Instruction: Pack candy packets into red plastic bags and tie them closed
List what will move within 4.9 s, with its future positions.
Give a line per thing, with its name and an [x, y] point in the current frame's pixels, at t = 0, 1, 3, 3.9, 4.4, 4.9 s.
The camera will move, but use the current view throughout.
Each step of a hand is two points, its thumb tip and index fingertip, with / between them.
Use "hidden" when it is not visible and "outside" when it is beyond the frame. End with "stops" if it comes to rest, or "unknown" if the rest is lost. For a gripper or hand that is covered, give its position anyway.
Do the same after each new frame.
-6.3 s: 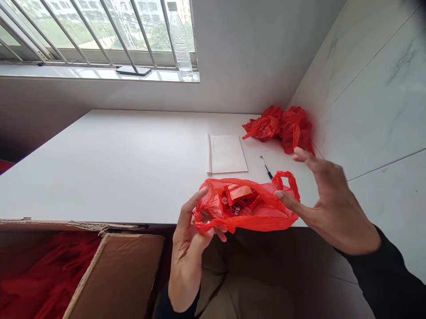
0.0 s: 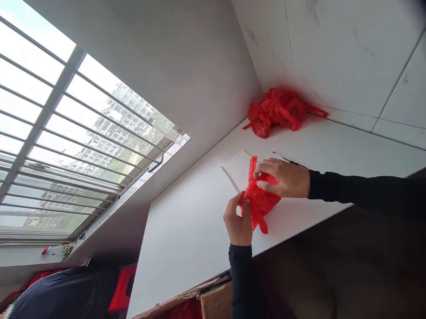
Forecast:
red plastic bag of candy: [261, 197] [258, 204] [270, 210] [271, 225] [279, 219] [289, 223]
left hand: [248, 199]/[248, 193] [232, 206]/[231, 201] [251, 222]/[248, 217] [255, 236]/[245, 218] [270, 234]/[263, 220] [282, 239]/[267, 222]
right hand: [260, 183]/[256, 181] [275, 168]/[277, 171] [282, 212]/[288, 218] [267, 207]/[270, 208] [284, 207]/[270, 204] [314, 217]/[297, 216]

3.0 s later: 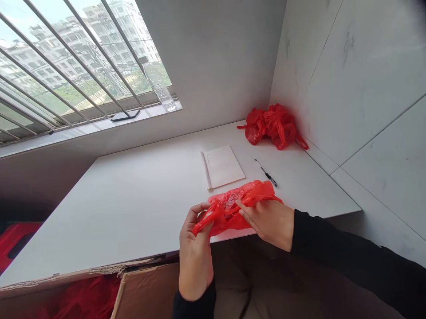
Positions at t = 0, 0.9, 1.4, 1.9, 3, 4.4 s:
red plastic bag of candy: [234, 207] [228, 222] [237, 219] [244, 226] [231, 213] [260, 288]
left hand: [213, 212]/[211, 207] [212, 227]/[208, 207] [228, 230]/[226, 214] [236, 237]/[227, 218] [204, 217]/[179, 195] [237, 259]/[245, 255]
right hand: [244, 213]/[245, 221] [229, 205]/[231, 208] [244, 210]/[232, 205] [264, 227]/[251, 222] [251, 190]/[253, 158] [241, 268]/[229, 248]

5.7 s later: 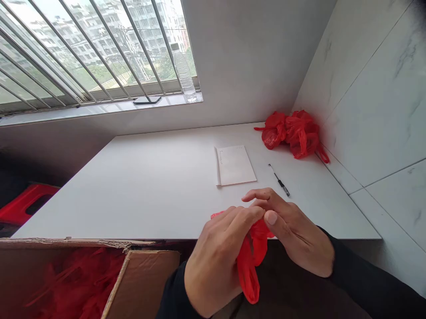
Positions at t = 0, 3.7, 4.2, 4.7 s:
red plastic bag of candy: [273, 131] [273, 131] [267, 131] [261, 153]
right hand: [263, 212]/[244, 201] [249, 170]/[250, 169] [267, 134]/[267, 135] [269, 170]/[264, 170]

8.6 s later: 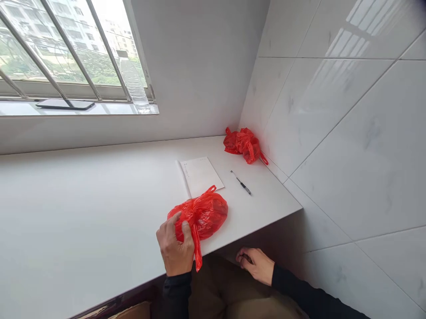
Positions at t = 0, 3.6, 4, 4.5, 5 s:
red plastic bag of candy: [202, 217] [220, 206] [219, 214] [233, 214] [239, 210]
left hand: [185, 222]/[183, 213] [198, 221]/[188, 231] [193, 219]/[191, 227] unknown
right hand: [239, 257]/[238, 265] [253, 181]/[251, 183] [255, 187]/[250, 179] [281, 196]/[272, 204] [293, 196]/[265, 216]

